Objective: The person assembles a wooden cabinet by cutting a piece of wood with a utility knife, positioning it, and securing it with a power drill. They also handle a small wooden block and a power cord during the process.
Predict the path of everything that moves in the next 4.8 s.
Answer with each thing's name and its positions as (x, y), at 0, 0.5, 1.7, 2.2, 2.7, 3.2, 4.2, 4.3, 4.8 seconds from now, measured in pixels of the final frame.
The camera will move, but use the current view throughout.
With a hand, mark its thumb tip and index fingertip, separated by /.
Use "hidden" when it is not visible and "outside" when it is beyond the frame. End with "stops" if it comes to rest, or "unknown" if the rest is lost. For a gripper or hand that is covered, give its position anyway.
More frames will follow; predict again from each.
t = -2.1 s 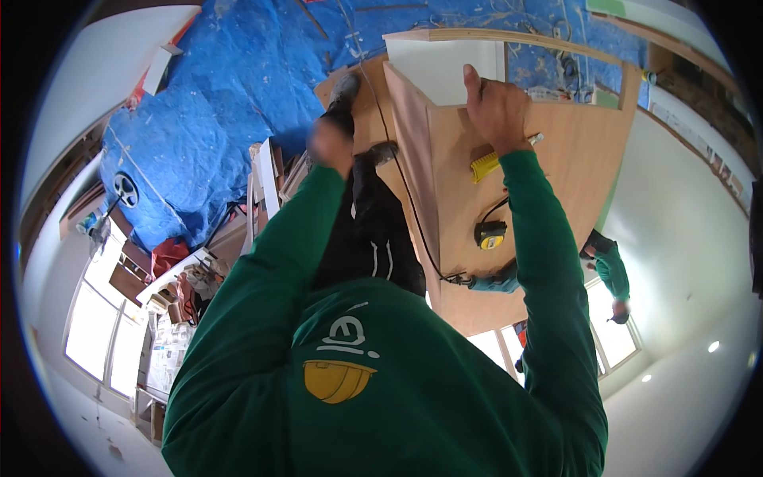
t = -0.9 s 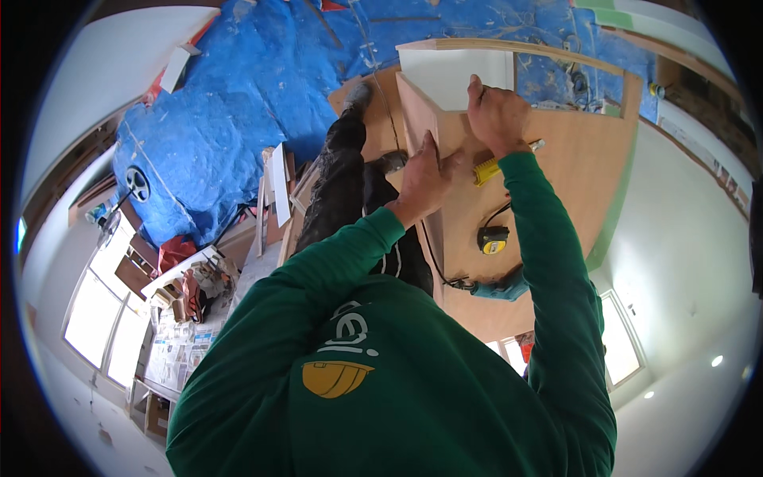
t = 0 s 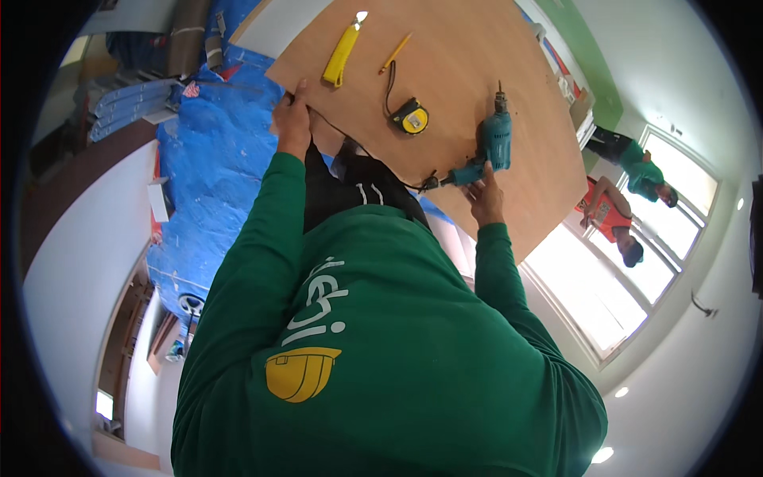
teal corded power drill: (496, 141) (493, 130) (329, 80) (325, 81) (324, 83) (326, 90) (313, 104) (315, 103) (323, 96)
left hand: (303, 82)/(305, 84) (301, 82)/(301, 81) (325, 85)/(307, 90) (325, 89)/(311, 90) (326, 91)/(309, 91) (325, 92)/(306, 89) (322, 96)/(306, 93) (322, 96)/(306, 93) (329, 101)/(313, 99)
right hand: (487, 165)/(478, 174) (485, 151)/(482, 141) (318, 110)/(333, 67) (314, 108)/(330, 64) (312, 107)/(325, 65) (312, 112)/(310, 63) (310, 131)/(295, 71) (309, 133)/(296, 70) (304, 125)/(312, 66)

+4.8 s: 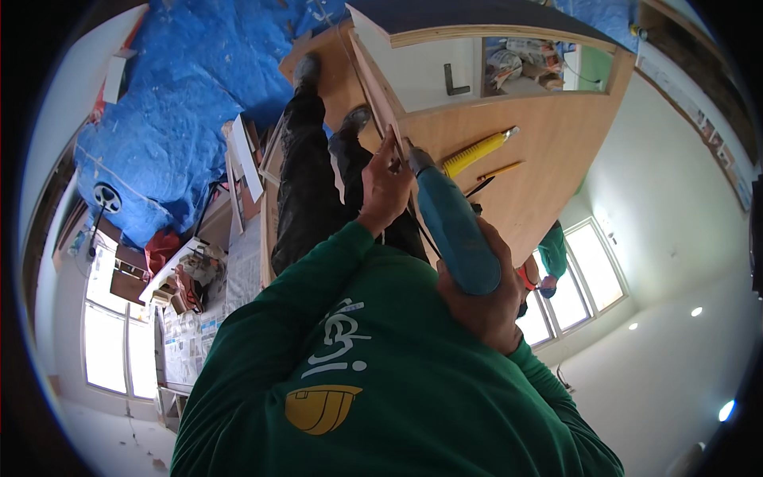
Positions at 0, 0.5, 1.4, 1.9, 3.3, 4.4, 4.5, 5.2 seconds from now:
teal corded power drill: (457, 227) (451, 226) (444, 226) (444, 224) (503, 326) (449, 323) (448, 321) (458, 306)
left hand: (415, 157)/(393, 129) (418, 160)/(397, 131) (417, 161)/(397, 132) (422, 165)/(395, 129) (416, 141)/(399, 116) (412, 161)/(405, 155) (408, 160)/(403, 155) (350, 136)/(349, 135)
right hand: (442, 268)/(482, 220) (449, 272)/(478, 217) (451, 276)/(472, 217) (454, 273)/(474, 218) (477, 332)/(503, 309) (427, 320)/(448, 302) (425, 316)/(448, 299) (445, 307)/(459, 290)

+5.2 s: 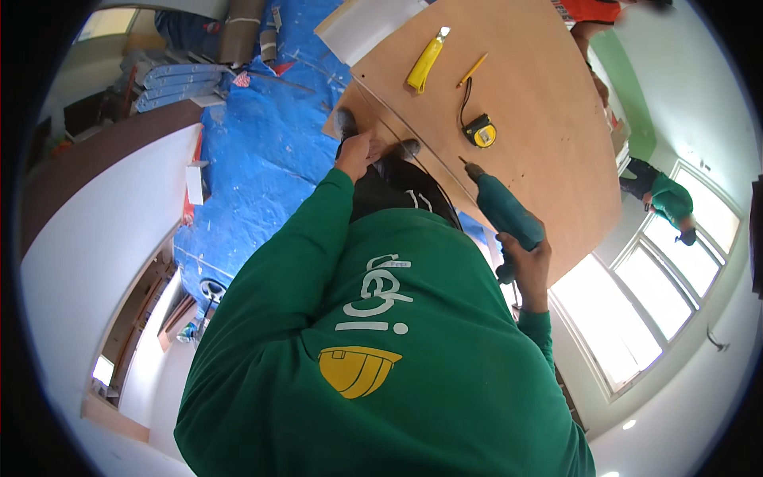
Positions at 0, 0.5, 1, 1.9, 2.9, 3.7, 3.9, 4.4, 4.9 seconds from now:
teal corded power drill: (507, 212) (565, 197) (555, 183) stops
left hand: (370, 132)/(374, 137) (300, 214)/(303, 216) (346, 297)/(349, 282) (308, 274)/(313, 256) (298, 138)/(313, 128) (365, 127)/(386, 114) (353, 128)/(367, 114) (297, 139)/(297, 127) (342, 74)/(343, 80)
right hand: (506, 235)/(520, 215) (571, 209)/(556, 191) (559, 197)/(546, 178) (493, 232)/(487, 237) (423, 255)/(426, 254) (368, 243)/(362, 244) (387, 244)/(388, 241) (472, 168)/(483, 165) (459, 135)/(480, 114)

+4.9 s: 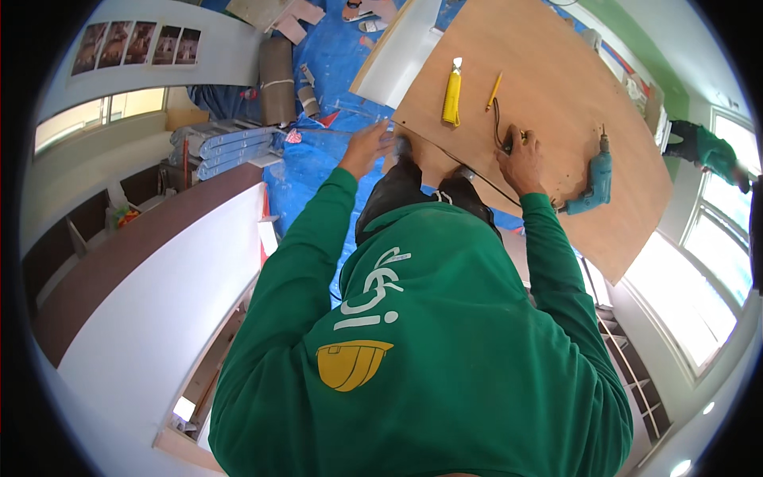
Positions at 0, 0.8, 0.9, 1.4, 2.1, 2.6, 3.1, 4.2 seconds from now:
left hand: (386, 123)/(389, 126) (414, 135)/(403, 127) (412, 128)/(405, 128) (418, 138)/(413, 125) (424, 131)/(400, 115) (425, 134)/(408, 112) (432, 130)/(420, 125) (426, 131)/(414, 132)
right hand: (501, 153)/(515, 128) (501, 154)/(516, 131) (501, 154)/(515, 131) (501, 151)/(515, 128) (506, 154)/(517, 131) (511, 153)/(515, 141) (528, 95)/(550, 86) (531, 74)/(559, 80)

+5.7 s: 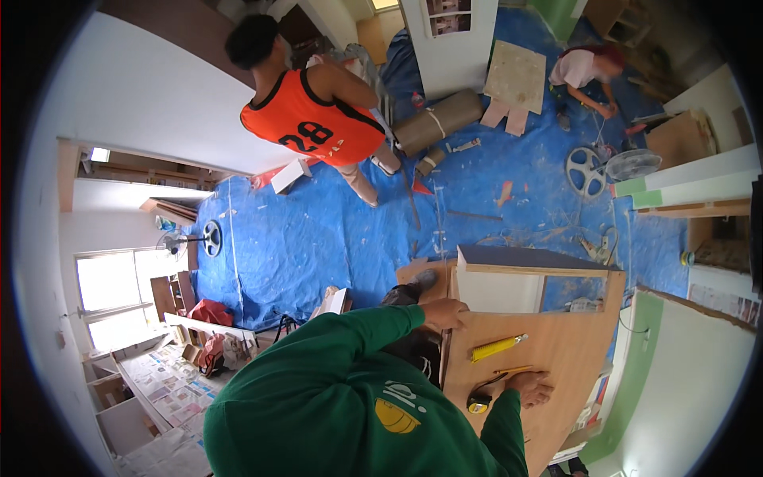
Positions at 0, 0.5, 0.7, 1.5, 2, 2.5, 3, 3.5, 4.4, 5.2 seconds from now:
left hand: (464, 329)/(463, 310) (434, 305)/(431, 289) (420, 296)/(416, 283) (458, 270)/(452, 270) (453, 291)/(459, 300) (446, 300)/(452, 305) (462, 301)/(460, 309) (471, 343)/(462, 303) (468, 344)/(460, 317) (455, 329)/(449, 319)
right hand: (548, 374)/(554, 393) (550, 373)/(556, 392) (547, 374)/(553, 392) (543, 374)/(549, 391) (543, 378)/(549, 395) (544, 380)/(550, 398) (559, 373)/(557, 391) (570, 367)/(575, 374) (549, 370)/(555, 389) (539, 367)/(546, 385)

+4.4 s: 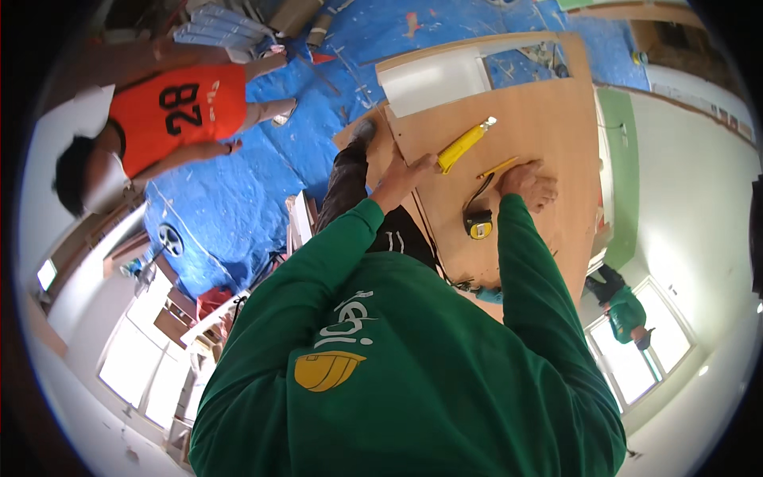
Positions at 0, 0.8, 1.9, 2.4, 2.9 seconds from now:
left hand: (434, 160)/(411, 137) (411, 149)/(401, 145) (413, 141)/(406, 145) (416, 126)/(408, 130) (420, 112)/(412, 122)
right hand: (542, 165)/(558, 188) (529, 162)/(547, 184) (534, 162)/(550, 180) (502, 239)/(519, 237) (506, 320)/(495, 307)

